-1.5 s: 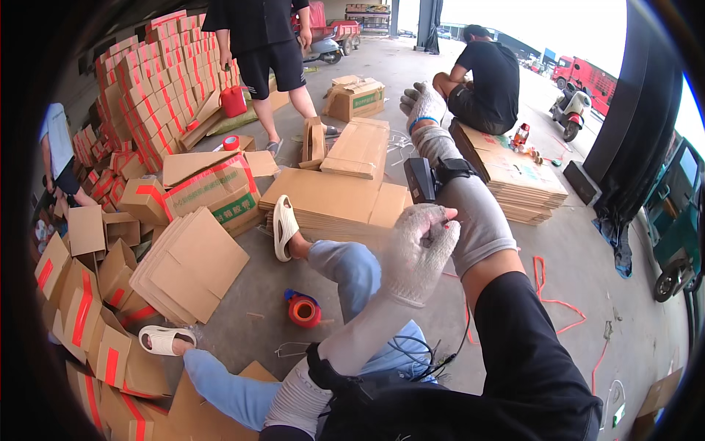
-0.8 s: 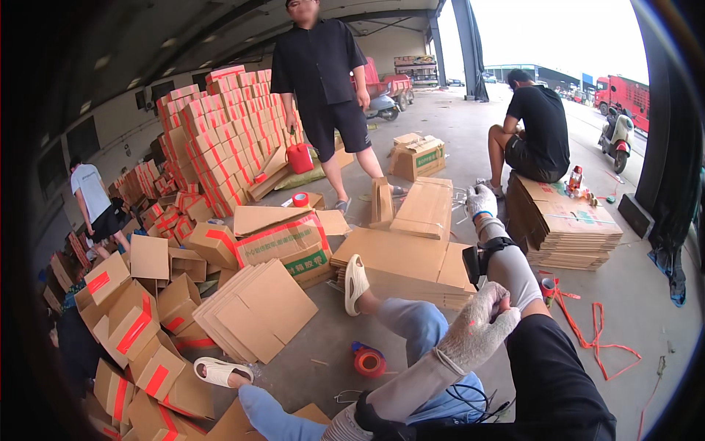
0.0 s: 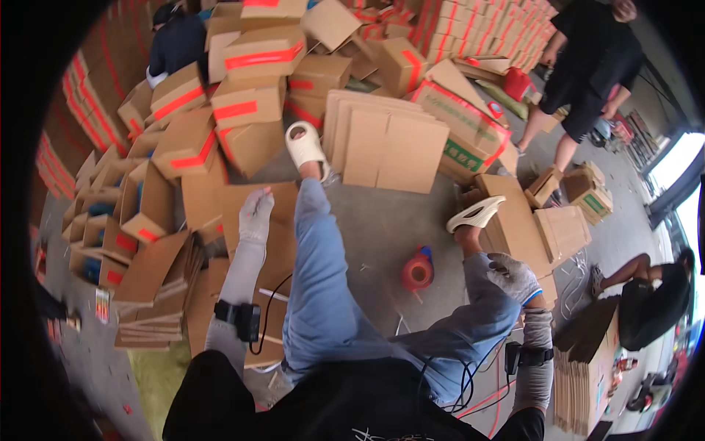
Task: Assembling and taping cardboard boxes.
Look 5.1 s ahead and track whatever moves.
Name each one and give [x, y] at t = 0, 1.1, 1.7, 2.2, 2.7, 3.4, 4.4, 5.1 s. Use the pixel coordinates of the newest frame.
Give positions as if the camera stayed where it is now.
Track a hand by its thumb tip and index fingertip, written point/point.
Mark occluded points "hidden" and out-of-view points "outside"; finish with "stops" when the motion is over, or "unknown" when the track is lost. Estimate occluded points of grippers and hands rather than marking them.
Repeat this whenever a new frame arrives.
brown cardboard box: [264, 287] [264, 287] [256, 283] [275, 294] [260, 279] [258, 285] [251, 294] [328, 264]
white plastic strap: [273, 294] [268, 295] [235, 311] [262, 319] [257, 339] [247, 343] [247, 417] [133, 348]
left hand: [269, 198]/[268, 192] [232, 276]/[233, 278] [265, 335]/[271, 337] [300, 338]/[302, 338] [207, 308]/[209, 305] [186, 308]/[189, 306] [187, 386]/[188, 385] [110, 324]/[96, 312]
right hand: [490, 273]/[490, 258] [329, 309]/[325, 303] [311, 311]/[306, 299] [351, 319]/[342, 319] [333, 296]/[329, 292] [317, 288]/[318, 278] [334, 293]/[331, 290] [372, 271]/[369, 269]

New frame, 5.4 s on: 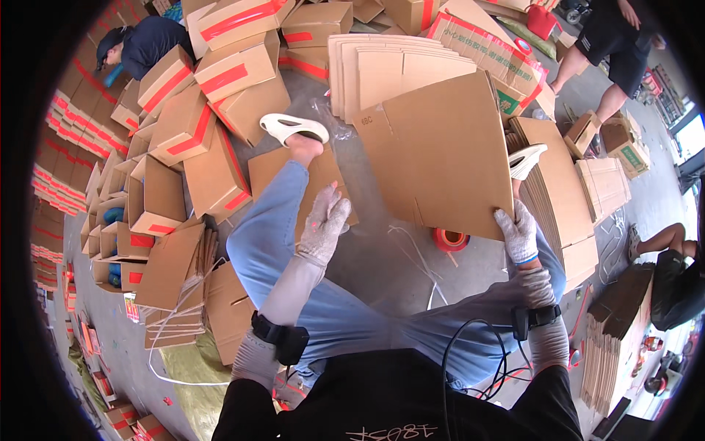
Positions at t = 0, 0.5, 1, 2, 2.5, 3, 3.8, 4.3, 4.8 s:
red and blue tape dispenser: [449, 238] [449, 238] [449, 238] [449, 238] [449, 238] [449, 238] [515, 203] [459, 200] [447, 195]
brown cardboard box: [438, 154] [385, 207] [404, 211] [408, 210] [408, 202] [409, 214] [419, 203] [406, 205] [406, 205]
left hand: [344, 201]/[332, 185] [383, 161]/[353, 132] [412, 164]/[389, 139] [395, 225]/[380, 212] [397, 192]/[384, 191] [410, 211]/[411, 181] [416, 194]/[409, 166] [402, 178]/[435, 184] [335, 152]/[348, 156]
right hand: [496, 212]/[498, 205] [429, 284]/[422, 260] [420, 252]/[421, 228] [425, 210]/[451, 186] [431, 216]/[437, 206] [438, 226]/[466, 215] [515, 209]/[527, 186] [461, 221]/[468, 182] [456, 217]/[457, 177]

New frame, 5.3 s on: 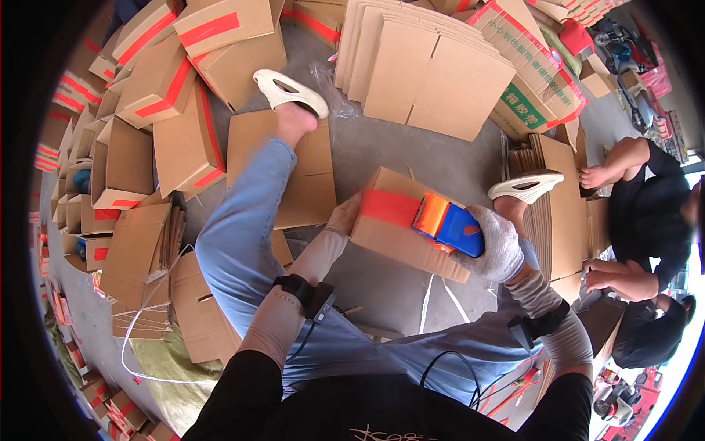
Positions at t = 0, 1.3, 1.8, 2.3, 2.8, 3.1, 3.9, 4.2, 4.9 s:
red and blue tape dispenser: [446, 225] [476, 257] [462, 268] [574, 170] [465, 277] [454, 285] [604, 272] [466, 293] [497, 266]
brown cardboard box: [405, 223] [414, 233] [415, 232] [465, 80] hidden hidden hidden hidden hidden
brown cardboard box: [286, 171] [286, 171] [286, 171] [286, 171] [275, 158] [273, 164] [409, 239] [379, 234] [404, 209]
left hand: [353, 191]/[353, 188] [403, 199]/[402, 163] [398, 208]/[379, 160] [397, 89]/[360, 24] [242, 195]/[220, 188] [248, 198]/[245, 195] [278, 184]/[288, 159] [323, 180]/[340, 157] [368, 151]/[329, 132]
right hand: [454, 249]/[466, 209] [455, 272]/[468, 255] [445, 261]/[458, 246] [530, 148]/[557, 158] [461, 274]/[490, 251] [450, 283]/[470, 270] [559, 251]/[619, 237] [431, 285]/[452, 248] [447, 268]/[482, 238]

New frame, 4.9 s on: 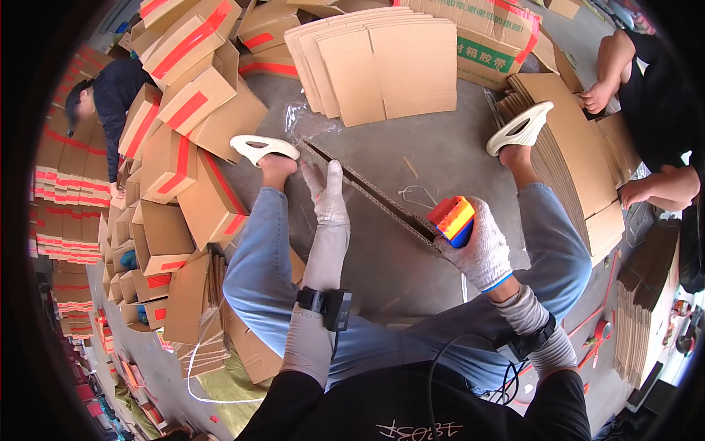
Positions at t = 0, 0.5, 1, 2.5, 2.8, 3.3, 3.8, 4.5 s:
red and blue tape dispenser: [453, 220] [526, 207] [496, 235] [445, 233] [403, 224] [410, 223] [409, 221] [393, 223]
brown cardboard box: [374, 201] [433, 217] [382, 220] [369, 229] [346, 228] [292, 245] [292, 245] [354, 230]
left hand: [335, 164]/[304, 162] [351, 216]/[343, 195] [350, 223]/[342, 199] [377, 222]/[368, 188] [376, 221]/[372, 197] [414, 243]/[384, 202] [300, 184]/[311, 178] [354, 190]/[343, 178]
right hand: [439, 242]/[464, 200] [501, 219]/[533, 208] [505, 242]/[521, 201] [441, 270]/[454, 212] [410, 248]/[412, 207] [416, 249]/[418, 206] [418, 250]/[423, 205] [404, 248]/[411, 211]

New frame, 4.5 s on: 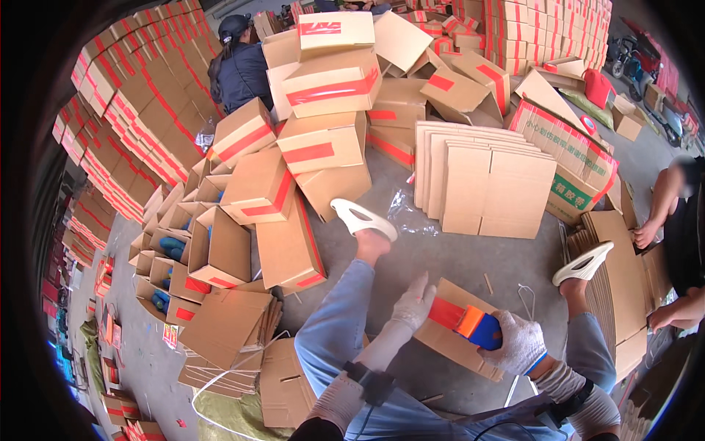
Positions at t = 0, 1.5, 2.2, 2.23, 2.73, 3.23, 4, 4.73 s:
red and blue tape dispenser: [478, 327] [503, 354] [595, 99] [600, 99] [559, 314] [532, 326] [571, 305] [519, 290]
brown cardboard box: [457, 329] [467, 333] [488, 4] outside hidden hidden hidden hidden
brown cardboard box: [286, 384] [286, 384] [292, 392] [293, 393] [296, 397] [274, 374] [559, 316] [522, 314]
left hand: [435, 288]/[423, 273] [413, 306]/[401, 277] [366, 79]/[324, 75] [364, 97]/[329, 84] [297, 400]/[277, 393] [255, 387]/[252, 376] [507, 339]/[506, 312] [449, 354]/[458, 319]
right hand: [483, 349]/[495, 319] [497, 354]/[516, 341] [581, 87]/[616, 90] [586, 102]/[621, 98] [557, 309]/[575, 286] [522, 328]/[548, 306] [567, 296]/[584, 304] [509, 280]/[525, 288]

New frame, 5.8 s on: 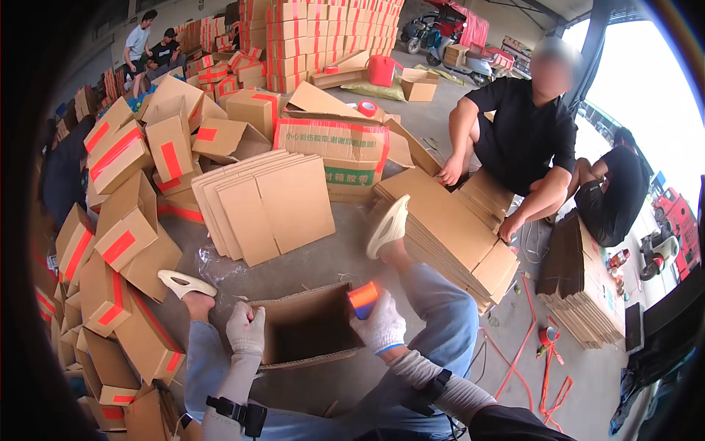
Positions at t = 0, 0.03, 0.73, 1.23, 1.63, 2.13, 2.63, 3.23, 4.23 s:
red and blue tape dispenser: [362, 299] [359, 300] [388, 295] [340, 297] [323, 332] [329, 340] [310, 328] [326, 316] [296, 336]
brown cardboard box: [303, 326] [302, 327] [312, 329] [305, 337] [310, 323] [304, 330] [310, 337] [311, 332] [307, 348]
left hand: [265, 313]/[250, 320] [265, 312]/[251, 320] [314, 366]/[291, 354] [291, 336]/[277, 334] [284, 316]/[274, 292] [305, 344]/[288, 315] [306, 334]/[286, 309] [271, 326]/[294, 307] [211, 327]/[223, 318]
right hand: [355, 314]/[378, 292] [352, 314]/[376, 291] [387, 310]/[390, 273] [343, 316]/[344, 281] [338, 355]/[325, 316] [346, 357]/[328, 321] [330, 345]/[312, 313] [340, 331]/[325, 301] [320, 346]/[304, 323]

